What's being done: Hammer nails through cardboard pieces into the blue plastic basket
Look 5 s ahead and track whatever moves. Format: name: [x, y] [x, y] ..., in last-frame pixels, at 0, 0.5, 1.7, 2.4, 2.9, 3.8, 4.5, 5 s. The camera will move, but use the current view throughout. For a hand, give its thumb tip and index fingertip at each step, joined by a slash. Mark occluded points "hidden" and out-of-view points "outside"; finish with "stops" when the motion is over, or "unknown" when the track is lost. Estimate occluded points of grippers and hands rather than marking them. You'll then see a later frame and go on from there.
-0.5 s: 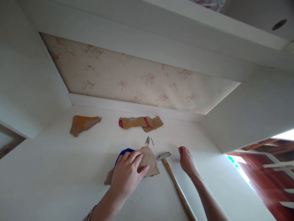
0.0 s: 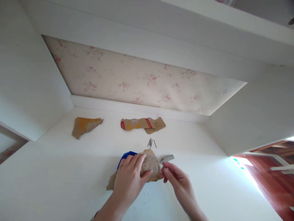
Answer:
wooden-handled hammer: [168, 160] [168, 160] [168, 160] [176, 179] [186, 177] [169, 185] [168, 182] [171, 184]
thin metal nail: [162, 163] [148, 163] hidden hidden hidden hidden hidden [147, 167]
left hand: [147, 169]/[146, 156] [149, 172]/[148, 161] [149, 167]/[151, 168] [145, 164]/[150, 167] [147, 165]/[154, 164] [146, 166]/[149, 170] [147, 166]/[149, 170] [151, 171]/[150, 164]
right hand: [165, 169]/[161, 165] [152, 164]/[146, 166] [150, 169]/[143, 172] [175, 183]/[175, 179] [187, 182]/[178, 181] [171, 195]/[162, 192] [169, 194]/[160, 190] [171, 192]/[163, 190]

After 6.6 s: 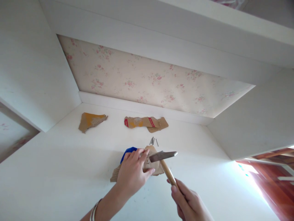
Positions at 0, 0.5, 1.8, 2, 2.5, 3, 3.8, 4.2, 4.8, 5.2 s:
wooden-handled hammer: [170, 175] [182, 168] [178, 151] [178, 151] [178, 151] [178, 151] [178, 151] [178, 151] [180, 170] [178, 168]
thin metal nail: [157, 142] [157, 142] [158, 141] [161, 137] [163, 149] [149, 153] hidden hidden hidden hidden
left hand: [151, 168]/[150, 150] [150, 167]/[149, 151] [151, 167]/[150, 153] [151, 167]/[150, 153] [151, 167]/[149, 152] [150, 168]/[150, 154] [149, 158]/[153, 154] [147, 156]/[150, 158] [147, 156]/[148, 159] [146, 157]/[148, 160]
right hand: [170, 183]/[168, 191] [180, 175]/[178, 174] [157, 145]/[159, 143] [161, 142]/[162, 141] [162, 156]/[159, 153] [154, 154]/[149, 156] [151, 158]/[146, 160] [153, 162]/[151, 155] [179, 173]/[179, 166] [180, 173]/[178, 169]

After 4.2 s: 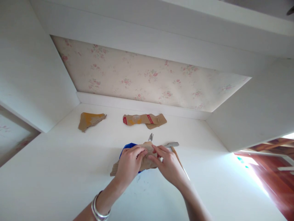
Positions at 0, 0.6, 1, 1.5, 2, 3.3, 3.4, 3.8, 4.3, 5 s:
wooden-handled hammer: [179, 161] [179, 164] [177, 162] [182, 159] [172, 165] [165, 171] [167, 169] [164, 170] [164, 168] [166, 170]
right hand: [151, 156]/[149, 150] [178, 166]/[178, 160] [178, 166]/[177, 163] [182, 160]/[177, 161] [172, 172]/[163, 170] [163, 178]/[157, 178] stops

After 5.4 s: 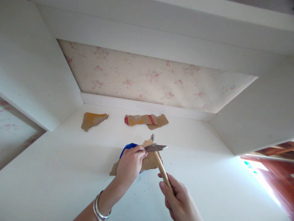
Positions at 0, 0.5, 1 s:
wooden-handled hammer: [164, 173] [163, 171] [171, 167]
left hand: [146, 154]/[148, 157] [149, 157]/[147, 150] [149, 158]/[147, 146]
right hand: [161, 179]/[156, 178] [161, 179]/[158, 179] [167, 175]/[163, 174]

